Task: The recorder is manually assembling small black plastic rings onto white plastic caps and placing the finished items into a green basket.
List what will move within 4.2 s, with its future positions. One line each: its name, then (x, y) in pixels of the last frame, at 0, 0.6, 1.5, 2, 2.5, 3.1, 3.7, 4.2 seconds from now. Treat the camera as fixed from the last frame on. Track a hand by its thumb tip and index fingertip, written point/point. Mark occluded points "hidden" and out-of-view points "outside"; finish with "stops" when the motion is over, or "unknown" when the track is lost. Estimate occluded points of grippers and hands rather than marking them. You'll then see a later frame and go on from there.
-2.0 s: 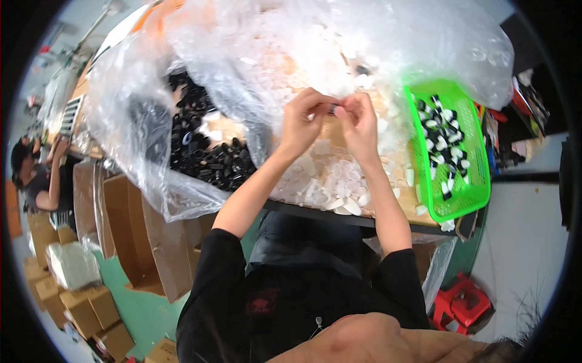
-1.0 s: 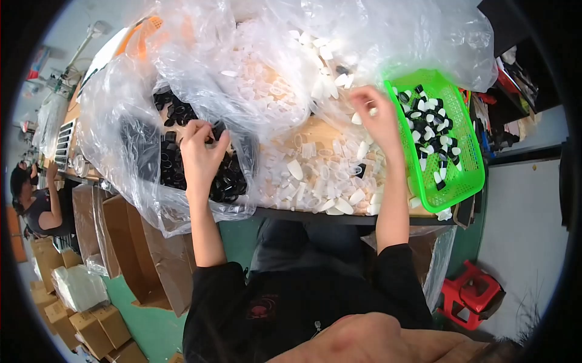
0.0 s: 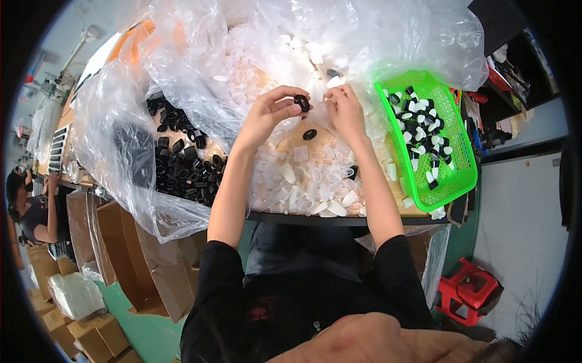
black oval plastic ring: (302, 103) (302, 97) (312, 105) (307, 103) (314, 108) (314, 98) stops
white plastic cap: (335, 83) (315, 102) (310, 104) (309, 104) (318, 108) (305, 99) stops
right hand: (331, 103)/(328, 96) (320, 105)/(332, 92) (306, 112)/(328, 94) (313, 112)/(317, 106) (325, 108)/(328, 104) (314, 110)/(319, 101) (318, 107)/(317, 98) (318, 107)/(316, 100)

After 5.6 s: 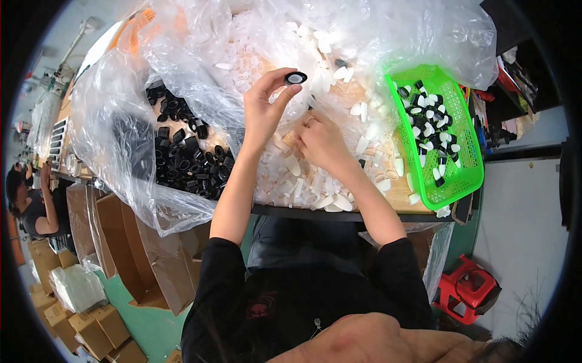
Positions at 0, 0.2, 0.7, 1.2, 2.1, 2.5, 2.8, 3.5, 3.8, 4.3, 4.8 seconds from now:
black oval plastic ring: (296, 78) (303, 82) (311, 88) (316, 95) (309, 90) (313, 94) (302, 85) (309, 90) (314, 94) (318, 99) (419, 96)
black oval plastic ring: (321, 123) (321, 123) (321, 123) (321, 123) (332, 87) (323, 95) (317, 114) (313, 159) stops
white plastic cap: (295, 79) (302, 83) (311, 89) (316, 96) (309, 90) (304, 87) (301, 85) (307, 91) (335, 91) (381, 95) (422, 101)
left hand: (297, 89)/(294, 72) (303, 93)/(302, 75) (311, 98)/(310, 81) (318, 105)/(318, 88) (309, 100)/(306, 85) (316, 101)/(316, 87) (298, 85)/(301, 80) (298, 87)/(305, 84) (311, 98)/(314, 92) (315, 102)/(316, 94) (190, 124)/(185, 130)
right hand: (300, 138)/(301, 134) (290, 139)/(280, 132) (340, 99)/(340, 90) (329, 102)/(323, 96) (332, 101)/(330, 89) (328, 102)/(326, 98) (328, 117)/(329, 112) (321, 110)/(318, 105) (321, 100)/(321, 93) (322, 100)/(323, 95) (415, 86)/(415, 80)

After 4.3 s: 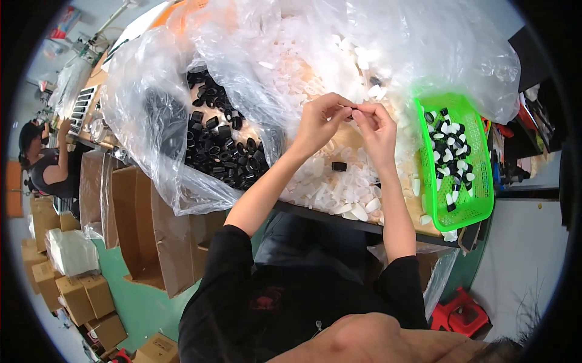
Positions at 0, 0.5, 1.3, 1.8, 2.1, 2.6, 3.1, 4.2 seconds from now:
black oval plastic ring: (351, 111) (443, 122) hidden hidden hidden hidden hidden hidden
white plastic cap: (409, 116) (444, 127) hidden hidden hidden hidden hidden hidden
black oval plastic ring: hidden hidden (344, 101) (348, 105) (346, 106) (351, 104) (352, 104) (364, 102)
white plastic cap: hidden hidden (376, 93) (358, 109) (357, 110) (358, 110) (356, 108) (351, 105)
left hand: (348, 113)/(350, 106) (225, 114)/(218, 118) (344, 112)/(346, 93) (346, 117)/(354, 98) (342, 110)/(349, 94) (342, 109)/(347, 97) (342, 108)/(346, 96) (342, 105)/(342, 110)
right hand: (355, 113)/(357, 108) (440, 112)/(441, 106) (377, 99)/(384, 95) (358, 112)/(366, 107) (357, 111)/(365, 107) (359, 112)/(365, 107) (354, 112)/(363, 107) (366, 111)/(367, 101)

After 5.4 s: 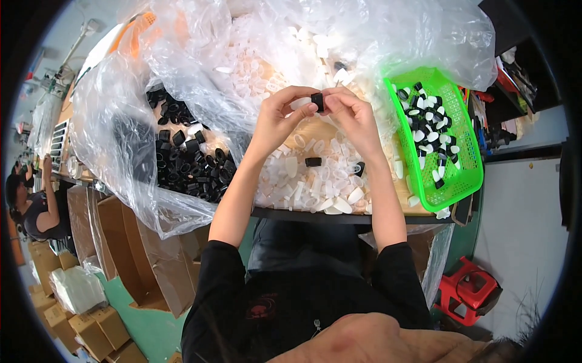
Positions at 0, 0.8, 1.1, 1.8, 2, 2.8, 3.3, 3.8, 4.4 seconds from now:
black oval plastic ring: (317, 102) (306, 93) (300, 88) (316, 99) (316, 100) (265, 71) (296, 88) (302, 94) (422, 92)
white plastic cap: (301, 103) (306, 93) (300, 88) (316, 99) (317, 100) (265, 71) (284, 90) (301, 109) (423, 99)
left hand: (313, 105)/(316, 93) (303, 104)/(302, 83) (302, 101)/(299, 82) (316, 110)/(315, 91) (315, 109)/(314, 92) (268, 80)/(259, 69) (295, 94)/(295, 81) (298, 96)/(300, 92) (206, 133)/(201, 127)
right hand: (325, 104)/(318, 102) (285, 134)/(283, 134) (291, 135)/(283, 132) (329, 102)/(328, 96) (326, 106)/(322, 101) (286, 94)/(282, 88) (307, 93)/(304, 89) (306, 97)/(307, 89) (412, 89)/(414, 82)

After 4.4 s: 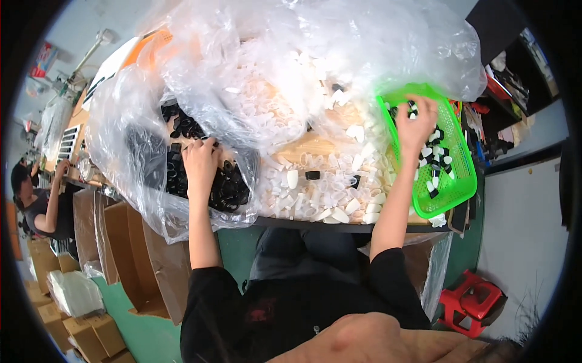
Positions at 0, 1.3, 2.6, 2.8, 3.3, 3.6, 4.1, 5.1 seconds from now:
black oval plastic ring: hidden (309, 114) (311, 111) (313, 110) (313, 110) (317, 109) (314, 112) (297, 102)
white plastic cap: hidden (322, 115) (320, 112) (310, 113) (302, 113) (305, 114) (302, 114) (297, 103)
left hand: (215, 148)/(211, 142) (310, 123)/(312, 106) (305, 116)/(307, 114) (302, 114)/(302, 113) (303, 114)/(306, 111) (303, 114)/(304, 118) (305, 115)/(308, 116) (296, 111)/(292, 96)
right hand: (403, 105)/(405, 99) (318, 118)/(321, 110) (313, 120)/(326, 109) (316, 117)/(323, 110) (318, 116)/(320, 110) (320, 114)/(318, 107) (320, 113)/(314, 110) (291, 161)/(295, 157)

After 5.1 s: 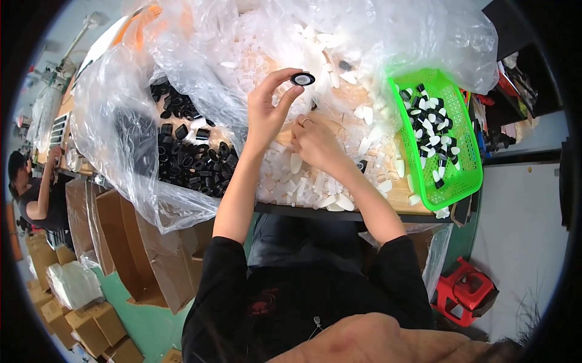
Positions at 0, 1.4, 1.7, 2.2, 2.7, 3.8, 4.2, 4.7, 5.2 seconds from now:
black oval plastic ring: (303, 79) (317, 93) (314, 89) (308, 82) (312, 85) (305, 80) (314, 85) (316, 91) (318, 94)
white plastic cap: (302, 80) (318, 94) (314, 89) (308, 83) (307, 87) (304, 81) (310, 84) hidden hidden
left hand: (301, 88)/(297, 72) (311, 102)/(318, 86) (311, 98)/(313, 82) (307, 90)/(309, 74) (306, 92)/(309, 81) (302, 87)/(305, 76) (301, 87)/(311, 79) (316, 96)/(319, 86) (314, 99)/(318, 88)
right hand: (292, 142)/(297, 137) (328, 101)/(325, 95) (342, 92)/(337, 83) (351, 89)/(347, 85) (320, 138)/(315, 139) (323, 107)/(322, 103) (298, 115)/(296, 112) (326, 100)/(322, 93) (319, 97)/(322, 90)

